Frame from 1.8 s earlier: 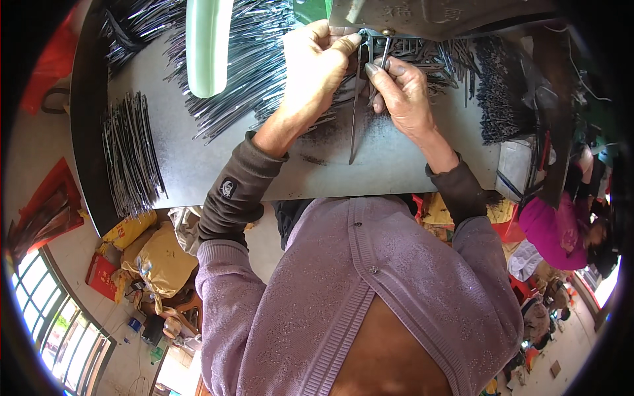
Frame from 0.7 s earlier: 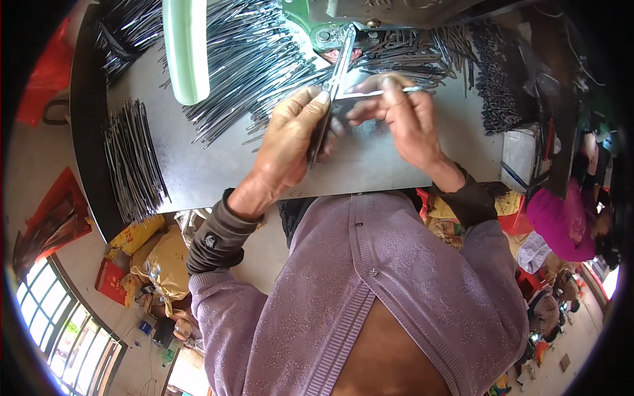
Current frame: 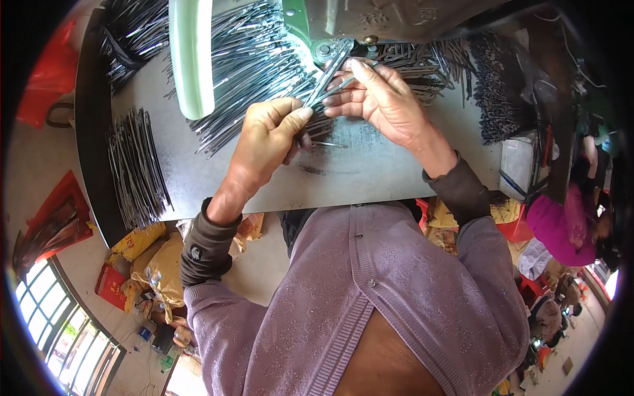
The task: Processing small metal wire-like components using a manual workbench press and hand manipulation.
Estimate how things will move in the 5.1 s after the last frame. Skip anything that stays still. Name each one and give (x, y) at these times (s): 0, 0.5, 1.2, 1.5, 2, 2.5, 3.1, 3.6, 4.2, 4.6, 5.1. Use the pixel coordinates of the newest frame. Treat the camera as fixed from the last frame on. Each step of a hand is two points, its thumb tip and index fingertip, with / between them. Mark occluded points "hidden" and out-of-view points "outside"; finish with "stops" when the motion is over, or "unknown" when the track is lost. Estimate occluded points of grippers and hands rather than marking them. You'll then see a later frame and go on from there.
folding metal umbrella rib assembly: (315, 97) (344, 54) (348, 44) (344, 45) (336, 46) (349, 43) (400, 119) (374, 145) (330, 124) (324, 129) (331, 118)
thin metal wire: hidden hidden hidden hidden hidden hidden hidden hidden (393, 140) (386, 128) (391, 121)
left hand: (311, 111)/(311, 126) (290, 63)/(302, 61) (287, 47)/(298, 49) (283, 49)/(294, 51) (287, 48)/(299, 53) (284, 38)/(293, 44) (338, 83)/(347, 87) (344, 95)/(350, 101) (337, 74)/(339, 77) (343, 71)/(337, 55) (350, 56)/(348, 43)
right hand: (363, 61)/(335, 70) (427, 45)/(400, 45) (423, 41)/(395, 40) (417, 41)/(390, 41) (418, 42)/(391, 40) (415, 67)/(393, 73) (475, 90)/(482, 76) (464, 60)/(464, 54) (348, 78)/(347, 82) (353, 69)/(350, 76) (363, 55)/(354, 61)

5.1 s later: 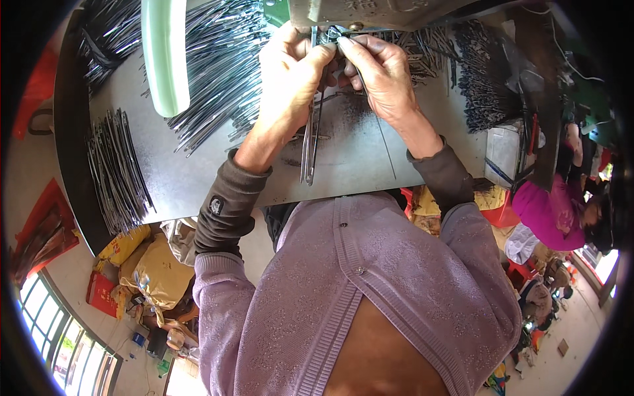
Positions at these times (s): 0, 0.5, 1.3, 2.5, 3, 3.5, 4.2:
folding metal umbrella rib assembly: (313, 109) (312, 108) (317, 104) (314, 103) (146, 144) (135, 126) (135, 126)
thin metal wire: (374, 111) (370, 104) (356, 115) (361, 106) hidden hidden hidden
short metal strut: hidden hidden hidden hidden (382, 86) (338, 94) (340, 79)
left hand: (332, 46)/(329, 32) (336, 47)/(332, 35) (343, 46)/(332, 31) (344, 38)/(339, 41) (195, 101)/(183, 88) (306, 76)/(299, 75) (320, 56)/(317, 48)
right hand: (345, 44)/(335, 50) (347, 44)/(338, 46) (344, 70)/(339, 101) (368, 122)/(382, 115) (379, 88)/(381, 82) (346, 102)/(342, 90) (335, 73)/(331, 70)

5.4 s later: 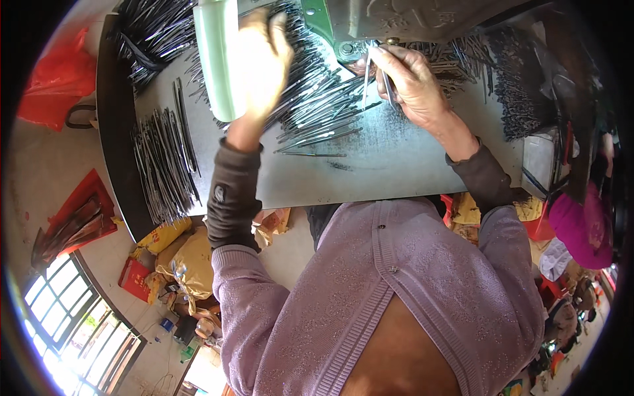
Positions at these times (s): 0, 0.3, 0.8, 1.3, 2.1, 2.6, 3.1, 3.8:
short metal strut: (384, 77) (380, 126) (382, 137) (435, 149) (371, 89) stops
short metal link strip: (367, 77) (363, 118) (362, 129) (416, 147) (386, 89) (387, 82) stops
folding metal umbrella rib assembly: hidden hidden hidden (300, 97) (331, 135) (322, 148) (327, 144) (334, 131)
left hand: (294, 24)/(281, 14) (273, 29)/(262, 24) (306, 63)/(303, 53) (305, 93)/(307, 86) (336, 92)/(348, 79) (340, 95)/(353, 74) stops
right hand: (369, 60)/(362, 77) (362, 108)/(371, 123) (371, 124)/(367, 127) (427, 146)/(426, 142) (379, 101)/(381, 108) (380, 94)/(383, 103) stops

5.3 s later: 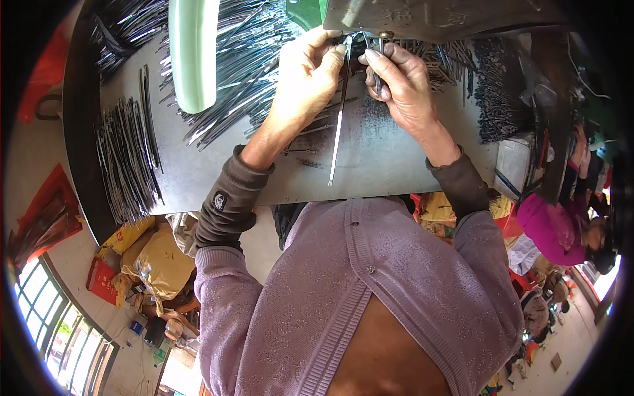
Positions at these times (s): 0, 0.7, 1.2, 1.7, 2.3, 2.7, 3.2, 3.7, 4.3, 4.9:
short metal link strip: (380, 67) (375, 69) (373, 67) (372, 64) (377, 72) (375, 73) (376, 70) (377, 71) (385, 92) (333, 73)
folding metal umbrella rib assembly: (342, 107) (345, 107) (346, 106) (332, 110) (350, 101) (345, 101) (344, 100) (349, 101) (336, 100) (309, 86)
left hand: (348, 48)/(351, 33) (349, 50)/(350, 34) (343, 52)/(351, 39) (350, 46)/(346, 52) (347, 39)/(343, 52) (349, 37)/(342, 54) (348, 39)/(341, 53) (349, 42)/(344, 56) (340, 99)/(341, 112) (301, 93)/(304, 107)
right hand: (372, 56)/(366, 62) (365, 59)/(362, 65) (362, 59)/(359, 66) (363, 53)/(356, 61) (363, 72)/(361, 83) (361, 73)/(360, 85) (361, 70)/(361, 82) (365, 69)/(364, 84) (394, 81)/(368, 88) (358, 50)/(331, 61)

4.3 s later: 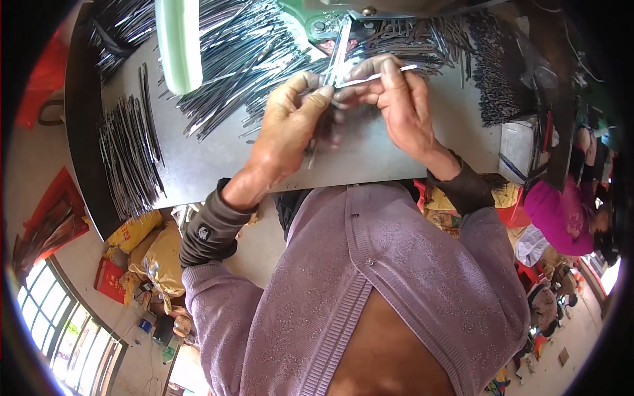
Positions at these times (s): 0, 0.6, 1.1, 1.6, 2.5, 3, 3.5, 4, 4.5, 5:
short metal link strip: (376, 76) (324, 61) hidden hidden hidden hidden hidden hidden hidden hidden
folding metal umbrella rib assembly: (328, 87) (301, 76) (328, 33) (335, 23) (393, 83) (342, 110) (327, 97) (320, 100) (317, 95) (322, 93)
thin metal wire: hidden hidden hidden hidden hidden hidden (388, 97) (388, 101) (373, 47) (358, 111)
left hand: (333, 86)/(335, 99) (293, 83)/(297, 96) (287, 48)/(303, 50) (286, 29)/(299, 30) (339, 55)/(345, 55) (331, 57)/(339, 60) (347, 49)/(344, 43) (344, 45)/(339, 30) (351, 38)/(352, 28) (353, 41)/(344, 24)
right hand: (384, 64)/(360, 74) (348, 38)/(322, 50) (417, 20)/(387, 20) (410, 19)/(379, 14) (474, 60)/(475, 50) (365, 63)/(353, 51) (361, 44)/(358, 46) (356, 40)/(350, 42) (362, 29)/(358, 42) (350, 74)/(346, 100)

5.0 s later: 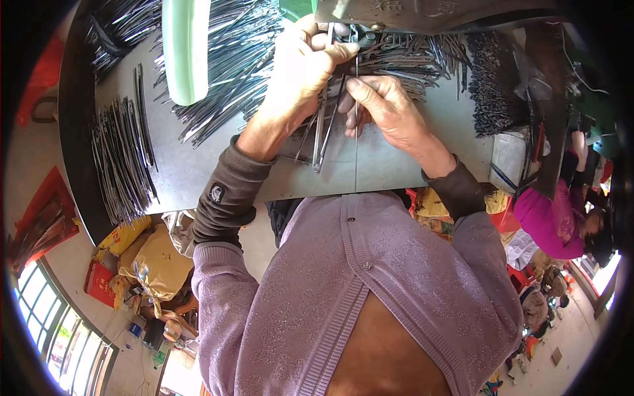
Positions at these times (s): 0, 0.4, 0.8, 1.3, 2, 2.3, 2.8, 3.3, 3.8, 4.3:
folding metal umbrella rib assembly: (324, 101) (330, 97) (338, 96) (337, 96) (340, 104) (323, 101) (176, 118) (146, 125) stops
thin metal wire: (357, 119) (366, 110) (369, 106) (369, 106) (378, 111) (360, 105) hidden hidden hidden hidden
short metal strut: hidden hidden hidden hidden hidden hidden hidden (384, 76) (378, 106) (344, 83)
short metal link strip: hidden hidden hidden hidden hidden hidden (273, 155) (288, 146) (287, 144) (310, 59)
left hand: (356, 49)/(348, 31) (361, 39)/(356, 30) (357, 38)/(349, 26) (357, 35)/(349, 28) (356, 35)/(348, 35) (353, 33)/(348, 36) (177, 66)/(164, 52) (288, 150)/(286, 143) (288, 149)/(285, 145) (314, 62)/(317, 49)
right hand: (351, 82)/(345, 108) (357, 65)/(350, 92) (356, 69)/(355, 95) (355, 68)/(356, 96) (361, 68)/(360, 99) (360, 128)/(355, 152) (393, 89)/(397, 75) (395, 82)/(396, 72) (369, 110)/(370, 97) (346, 93)/(341, 85)

